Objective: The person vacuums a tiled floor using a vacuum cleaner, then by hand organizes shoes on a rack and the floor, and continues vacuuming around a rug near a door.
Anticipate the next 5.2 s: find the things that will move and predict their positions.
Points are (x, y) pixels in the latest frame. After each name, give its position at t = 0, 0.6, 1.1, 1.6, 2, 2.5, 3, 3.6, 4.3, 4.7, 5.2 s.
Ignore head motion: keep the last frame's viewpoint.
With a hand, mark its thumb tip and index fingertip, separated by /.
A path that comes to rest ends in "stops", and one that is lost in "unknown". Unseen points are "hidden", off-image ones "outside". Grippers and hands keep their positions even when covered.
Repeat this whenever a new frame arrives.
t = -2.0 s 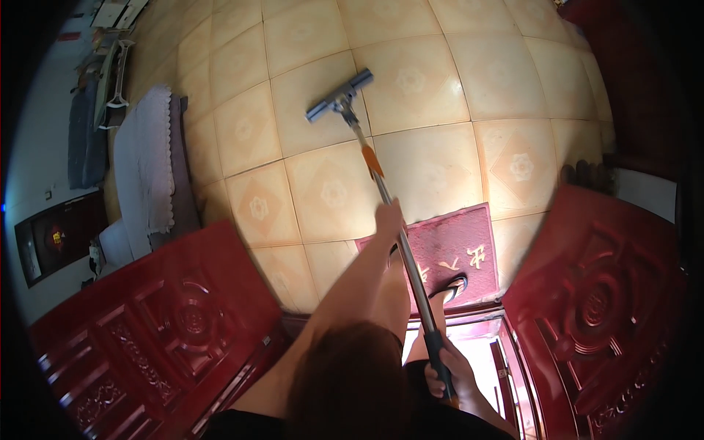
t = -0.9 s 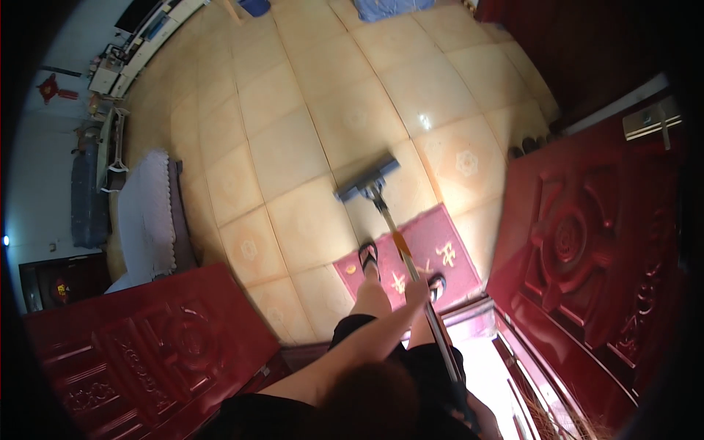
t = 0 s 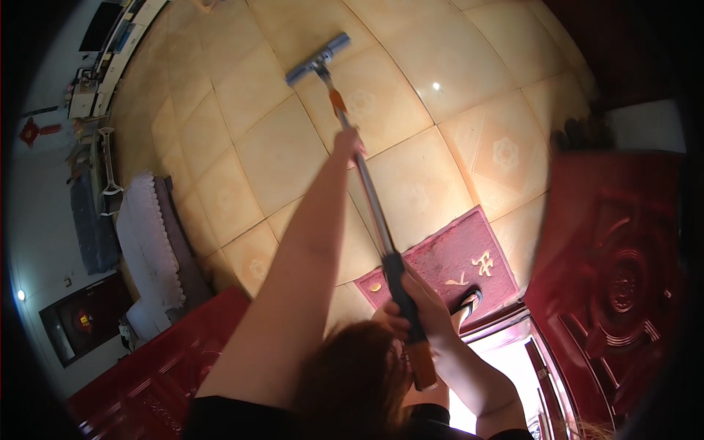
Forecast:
sponge mop with orange and silver handle: (340, 110) (393, 179) (486, 335) (464, 171) (486, 231) (502, 337) (509, 182) (511, 321) (559, 233) (538, 271) (497, 293)
left hand: (360, 132)/(360, 139) (407, 198)/(410, 213) (488, 360)/(485, 351) (476, 211)/(474, 212) (487, 255)/(482, 256) (499, 341)/(494, 348) (484, 196)/(479, 208) (491, 337)/(483, 347) (526, 250)/(519, 260) (516, 294)/(508, 302) (479, 320)/(472, 335)
right hand: (411, 280)/(400, 264) (466, 369)/(451, 351) outside/(486, 434) (531, 361)/(514, 376) (516, 395)/(505, 408) outside (520, 376)/(505, 368) outside (509, 421)/(505, 401) outside/(480, 431) outside/(449, 432)

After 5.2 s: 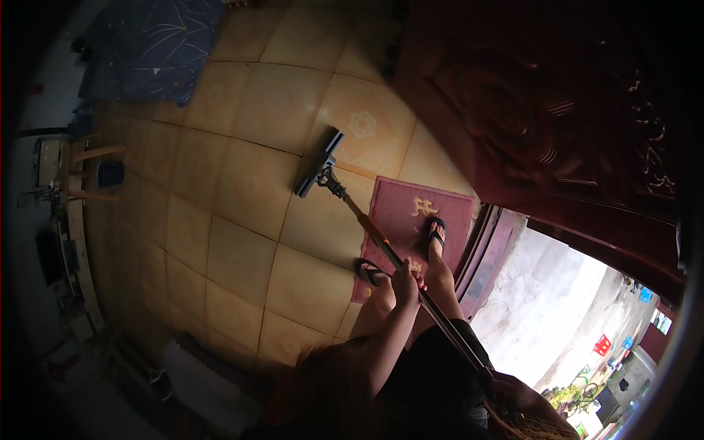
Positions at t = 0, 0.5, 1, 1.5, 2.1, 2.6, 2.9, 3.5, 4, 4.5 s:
sponge mop with orange and silver handle: (377, 234) (302, 128) (384, 118) (435, 240) (373, 135) (453, 265) (411, 240) (361, 217) (355, 246) (320, 260)
left hand: (404, 258)/(410, 272) (318, 149)/(320, 157) (403, 151)/(405, 161) (451, 268)/(452, 285) (379, 155)/(378, 166) (474, 289)/(475, 297) (436, 251)/(440, 261) (351, 222)/(341, 217) (354, 281)/(349, 284) (205, 370)/(217, 364)
right hand: (455, 365)/(442, 356) (420, 196)/(407, 203) (493, 254)/(473, 256) (503, 408)/(489, 399) (447, 278)/(435, 270) (527, 387)/(512, 379) (527, 363)/(511, 359) (456, 327)/(456, 311) (400, 343)/(371, 332) (480, 313)/(471, 316)

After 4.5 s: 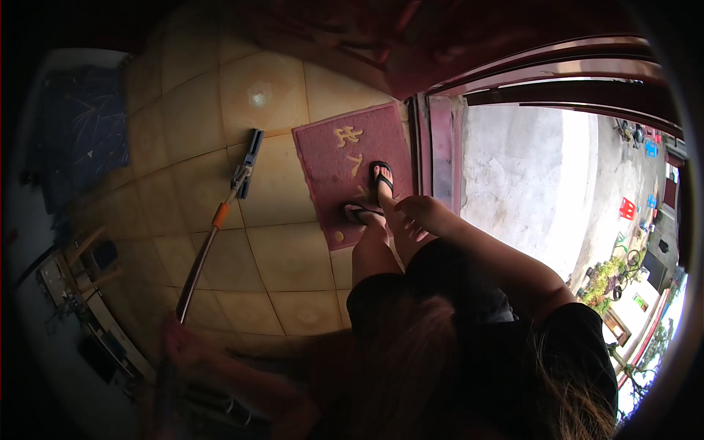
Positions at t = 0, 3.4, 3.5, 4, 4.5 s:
sponge mop with orange and silver handle: (218, 220) (270, 264) (271, 265) (298, 268) (360, 339)
red doormat with gold characters: (354, 176) (359, 208) (359, 207) (358, 203) (361, 216)
right hand: (400, 209)/(396, 216) (399, 187)/(399, 185) (398, 185)/(399, 184) (386, 182)/(388, 180) (372, 204)/(374, 199)

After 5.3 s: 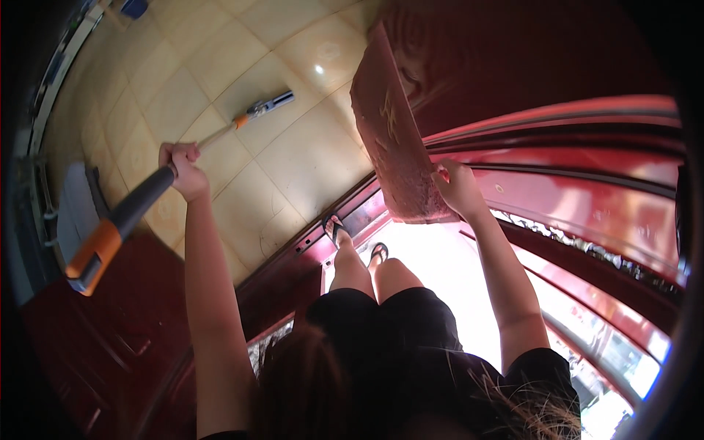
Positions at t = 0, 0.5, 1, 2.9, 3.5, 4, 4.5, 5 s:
sponge mop with orange and silver handle: (238, 123) (260, 131) (336, 190) (406, 269) (396, 272) (365, 243) (306, 209) (327, 222)
red doormat with gold characters: (391, 137) (493, 235) (514, 349) (425, 438) hidden hidden hidden hidden
left hand: (179, 146)/(181, 154) (181, 133)/(184, 145) (261, 110)/(260, 129) (430, 258)/(417, 257) (399, 297)/(399, 290) (383, 262)/(382, 274) (332, 238)/(347, 247) (320, 206)/(326, 221)
right hand: (435, 175)/(437, 169) (510, 319)/(508, 314) (506, 398)/(504, 394) (488, 335)/(468, 319) (435, 349)/(421, 351) (445, 373)/(439, 365) (414, 340)/(408, 329) (429, 331)/(412, 315)

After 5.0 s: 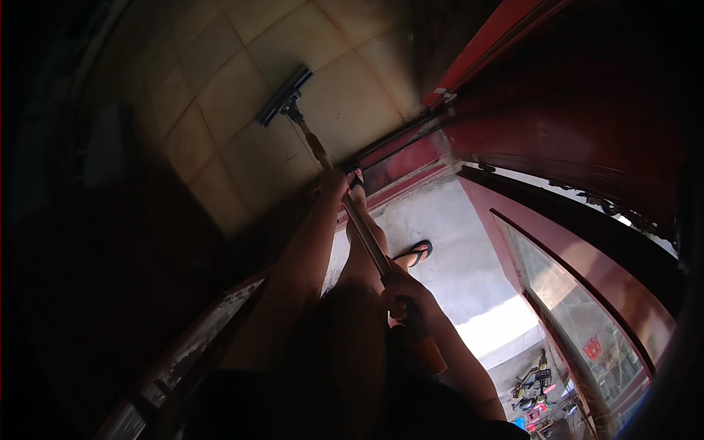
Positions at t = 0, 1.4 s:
sponge mop with orange and silver handle: (318, 150) (307, 63)
left hand: (323, 140)/(328, 158) (313, 86)/(313, 94)
right hand: (391, 289)/(381, 266) (354, 169)/(351, 149)

